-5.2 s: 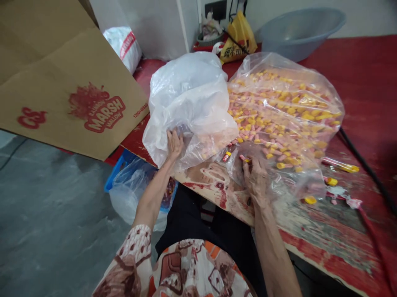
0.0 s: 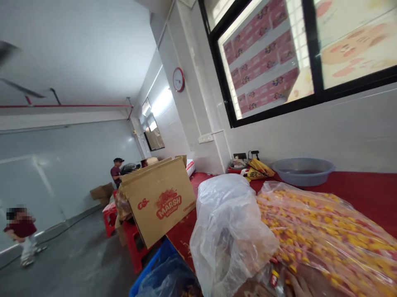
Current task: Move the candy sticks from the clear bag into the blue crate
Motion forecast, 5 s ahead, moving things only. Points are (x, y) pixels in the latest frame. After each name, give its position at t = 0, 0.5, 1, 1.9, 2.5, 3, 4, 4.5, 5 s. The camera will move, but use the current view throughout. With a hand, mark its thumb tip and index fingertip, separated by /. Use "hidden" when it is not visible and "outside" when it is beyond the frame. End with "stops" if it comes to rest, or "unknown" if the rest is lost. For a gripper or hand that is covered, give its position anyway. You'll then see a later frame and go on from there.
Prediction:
pink candy stick with yellow cap: hidden hidden (295, 280) outside (302, 296) (301, 295) outside outside outside
small clear plastic wrapper: hidden hidden hidden hidden hidden hidden hidden (251, 275) (265, 291)

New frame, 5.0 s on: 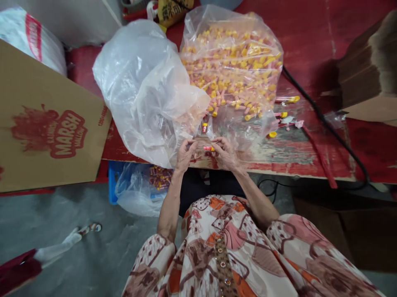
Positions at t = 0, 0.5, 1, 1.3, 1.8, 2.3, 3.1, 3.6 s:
small clear plastic wrapper: (200, 144) (205, 144) (215, 142) (216, 143) (218, 142) (218, 143) (222, 143) hidden
left hand: (198, 140)/(194, 143) (206, 145)/(202, 147) (206, 145)/(202, 140) (207, 144)/(203, 141) (212, 146)/(214, 146) (211, 143)/(216, 141) (218, 146)/(221, 143) (215, 144)/(220, 139)
right hand: (211, 142)/(212, 142) (210, 145)/(208, 145) (228, 145)/(221, 143) (228, 146)/(221, 143) (227, 146)/(220, 144) (226, 145)/(219, 145) (227, 145)/(222, 145) (229, 143)/(227, 137)

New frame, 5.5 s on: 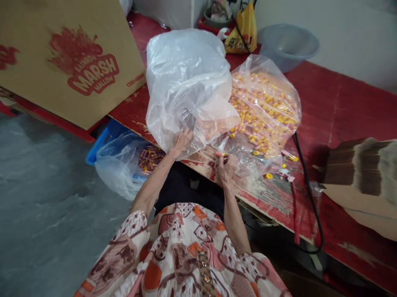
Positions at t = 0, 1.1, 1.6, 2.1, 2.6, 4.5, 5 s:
pink candy stick with yellow cap: (221, 154) (213, 155) (217, 156) (220, 156) (218, 154) (226, 159) (235, 158)
small clear plastic wrapper: hidden (209, 151) (223, 155) (223, 155) (222, 155) (220, 155) (224, 148)
left hand: (188, 137)/(192, 134) (211, 150)/(209, 151) (217, 156)/(217, 157) (220, 151)/(219, 149) (221, 153)/(215, 152) (224, 147)/(219, 146) (229, 151)/(226, 147)
right hand: (221, 153)/(221, 158) (219, 156)/(216, 160) (228, 159)/(222, 162) (228, 159)/(221, 161) (228, 159)/(221, 161) (225, 160)/(226, 154) (232, 158)/(231, 154)

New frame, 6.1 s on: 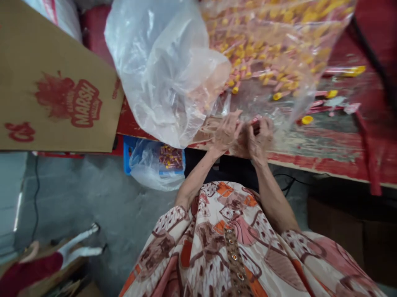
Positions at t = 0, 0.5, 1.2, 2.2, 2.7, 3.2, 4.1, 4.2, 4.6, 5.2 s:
left hand: (239, 123)/(244, 118) (238, 126)/(245, 117) (182, 152)/(183, 146) unknown
right hand: (251, 122)/(249, 120) (255, 123)/(254, 123) (251, 125)/(249, 124) (251, 129)/(252, 115) (249, 126)/(245, 123) (248, 125)/(245, 124) (242, 106)/(238, 100) (240, 102)/(236, 95) (230, 94)/(229, 90) (240, 107)/(236, 106)

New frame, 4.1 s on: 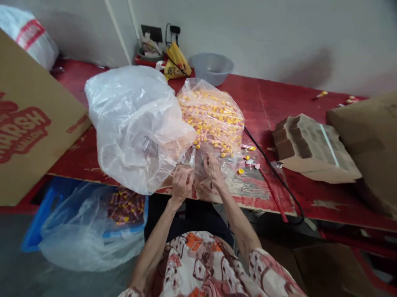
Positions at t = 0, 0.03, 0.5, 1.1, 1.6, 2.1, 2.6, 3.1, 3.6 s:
pink candy stick with yellow cap: hidden hidden hidden (203, 160) (199, 166) (214, 170) (212, 169) hidden hidden
small clear plastic wrapper: hidden hidden hidden hidden (192, 160) (213, 169) (211, 168) hidden hidden
left hand: (188, 174)/(191, 171) (182, 176)/(185, 173) (131, 184)/(131, 181) (147, 155)/(141, 149) (194, 161)/(194, 161) (205, 170)/(211, 168) (207, 171)/(212, 161) (204, 173)/(211, 164) (203, 172)/(209, 166)
right hand: (205, 158)/(201, 153) (203, 155)/(200, 150) (195, 148)/(195, 146) (203, 159)/(200, 157) (199, 168)/(198, 163) (219, 176)/(215, 167) (214, 174)/(212, 166) (211, 173)/(207, 169) (209, 172)/(204, 171)

